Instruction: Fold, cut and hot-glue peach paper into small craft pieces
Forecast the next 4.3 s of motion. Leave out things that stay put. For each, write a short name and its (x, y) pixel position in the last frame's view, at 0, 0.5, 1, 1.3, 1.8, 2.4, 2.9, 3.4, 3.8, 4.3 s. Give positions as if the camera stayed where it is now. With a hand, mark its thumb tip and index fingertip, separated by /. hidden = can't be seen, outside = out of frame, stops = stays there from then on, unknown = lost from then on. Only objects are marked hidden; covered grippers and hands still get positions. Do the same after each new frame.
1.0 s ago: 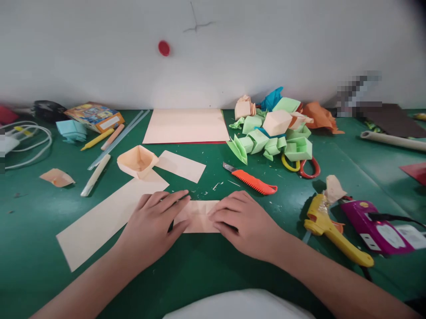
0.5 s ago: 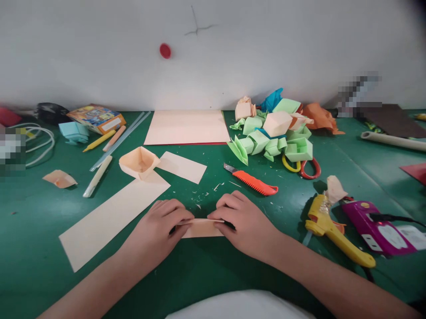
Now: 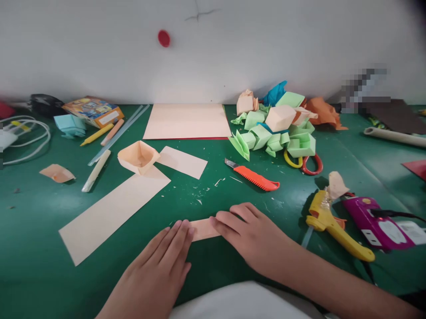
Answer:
folded peach paper piece: (203, 229) (208, 232) (199, 233) (205, 215) (212, 205) (210, 204) (209, 201) (205, 199) (208, 196) (204, 194)
left hand: (183, 261)/(195, 236) (203, 262)/(205, 232) (170, 256)/(186, 234) (184, 216)/(193, 197) (188, 214)/(194, 218) (196, 221)/(204, 210) (193, 217)/(201, 208) (192, 213)/(205, 192) (192, 209)/(205, 196) (189, 194)/(194, 178)
right hand: (228, 232)/(212, 221) (236, 256)/(217, 230) (225, 248)/(216, 231) (226, 207)/(219, 213) (229, 192)/(220, 183) (228, 196)/(215, 186) (226, 194)/(215, 185) (223, 192)/(212, 185) (225, 192)/(214, 186) (224, 200)/(204, 186)

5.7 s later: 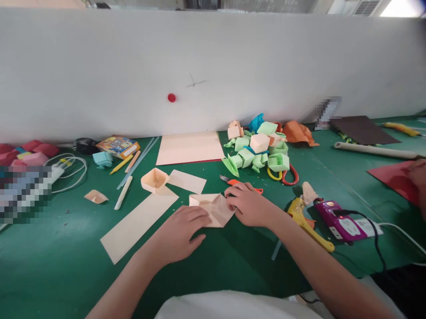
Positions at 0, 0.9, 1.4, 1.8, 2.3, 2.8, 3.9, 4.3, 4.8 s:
folded peach paper piece: (211, 210) (190, 201) (197, 201) (201, 203) (199, 204) (197, 206) (203, 211) (204, 209) (206, 216)
left hand: (201, 233)/(211, 227) (178, 215)/(186, 201) (187, 213)/(190, 215) (187, 207)/(194, 202) (181, 213)/(187, 211) (169, 231)/(179, 215) (172, 225)/(181, 221) (193, 201)/(193, 198) (197, 209)/(197, 210)
right hand: (238, 209)/(234, 213) (204, 227)/(199, 207) (210, 215)/(204, 214) (214, 204)/(211, 203) (215, 203)/(216, 196) (219, 208)/(209, 194) (235, 226)/(229, 216) (216, 201)/(217, 194) (215, 208)/(215, 209)

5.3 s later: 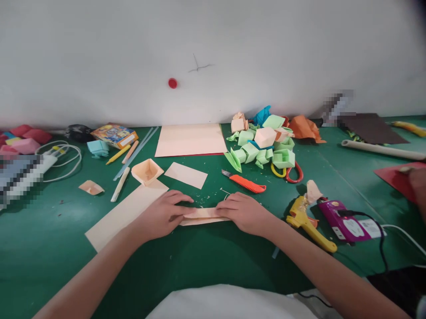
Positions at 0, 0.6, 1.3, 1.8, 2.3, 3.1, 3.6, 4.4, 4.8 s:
folded peach paper piece: (205, 215) (203, 215) (209, 213) (218, 207) (220, 200) (219, 209) (216, 207) (223, 219) (222, 217)
left hand: (181, 214)/(197, 214) (163, 212)/(178, 211) (194, 207)/(196, 205) (204, 185)/(204, 185) (210, 182)/(208, 175) (211, 193)/(213, 178) (207, 187)/(198, 192) (220, 198)/(209, 207) (216, 196)/(212, 203)
right hand: (229, 212)/(214, 214) (246, 217)/(226, 216) (214, 208)/(211, 208) (219, 193)/(216, 194) (225, 190)/(220, 192) (222, 193)/(220, 193) (222, 192)/(219, 194) (219, 201)/(218, 191) (219, 199)/(223, 201)

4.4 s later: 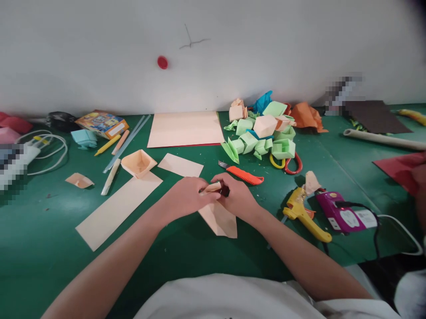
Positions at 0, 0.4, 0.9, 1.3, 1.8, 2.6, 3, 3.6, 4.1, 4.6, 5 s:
left hand: (215, 191)/(203, 200) (211, 189)/(207, 196) (209, 189)/(211, 191) (202, 189)/(204, 190) (208, 193)/(199, 201) (202, 187)/(198, 191) (208, 188)/(206, 193) (214, 193)/(209, 196) (214, 193)/(208, 180) (212, 192)/(211, 196) (214, 195)/(214, 197)
right hand: (214, 194)/(213, 184) (215, 192)/(218, 194) (215, 193)/(222, 198) (217, 193)/(222, 199) (216, 197)/(226, 202) (221, 187)/(230, 193) (222, 189)/(230, 194) (221, 194)/(225, 197) (221, 193)/(228, 196) (223, 190)/(231, 194) (223, 193)/(227, 196)

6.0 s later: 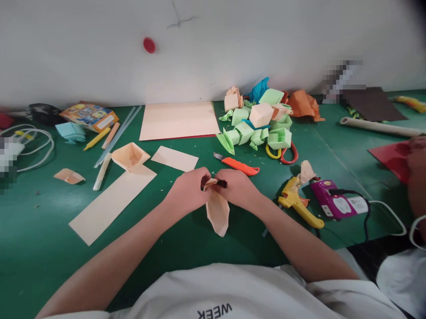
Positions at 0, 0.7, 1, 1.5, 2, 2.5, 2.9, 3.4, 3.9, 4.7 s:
folded peach paper piece: (216, 208) (210, 208) (209, 206) (209, 207) (213, 208) (209, 215) (214, 213) (217, 213) (210, 216) (207, 215)
left hand: (210, 187)/(208, 186) (207, 186)/(199, 190) (208, 184)/(204, 187) (207, 184)/(208, 187) (208, 186)/(213, 187) (208, 192)/(209, 190) (203, 191)/(203, 196) (208, 188)/(201, 199) (200, 190)/(197, 200) (200, 189)/(193, 199)
right hand: (217, 186)/(222, 189) (216, 187)/(221, 189) (216, 184)/(219, 185) (215, 185)/(220, 185) (219, 185)/(219, 188) (216, 196)/(213, 194) (212, 190)/(215, 191) (217, 189)/(216, 192) (213, 191)/(213, 195) (211, 188)/(209, 194)

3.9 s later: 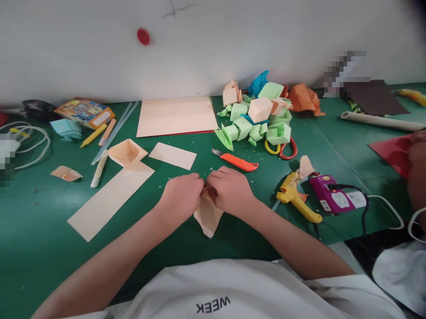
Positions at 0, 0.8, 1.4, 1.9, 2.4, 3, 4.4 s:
folded peach paper piece: (208, 212) (205, 211) (211, 210) (209, 210) (210, 210) (207, 211) (217, 195)
left hand: (198, 187)/(195, 196) (198, 185)/(191, 195) (201, 185)/(193, 197) (196, 186)/(191, 197) (195, 186)/(191, 198) (194, 186)/(192, 197) (200, 193)/(209, 179)
right hand: (211, 188)/(211, 191) (209, 184)/(207, 191) (211, 184)/(207, 187) (211, 183)/(210, 189) (212, 184)/(209, 190) (211, 185)/(210, 190) (214, 179)/(204, 172)

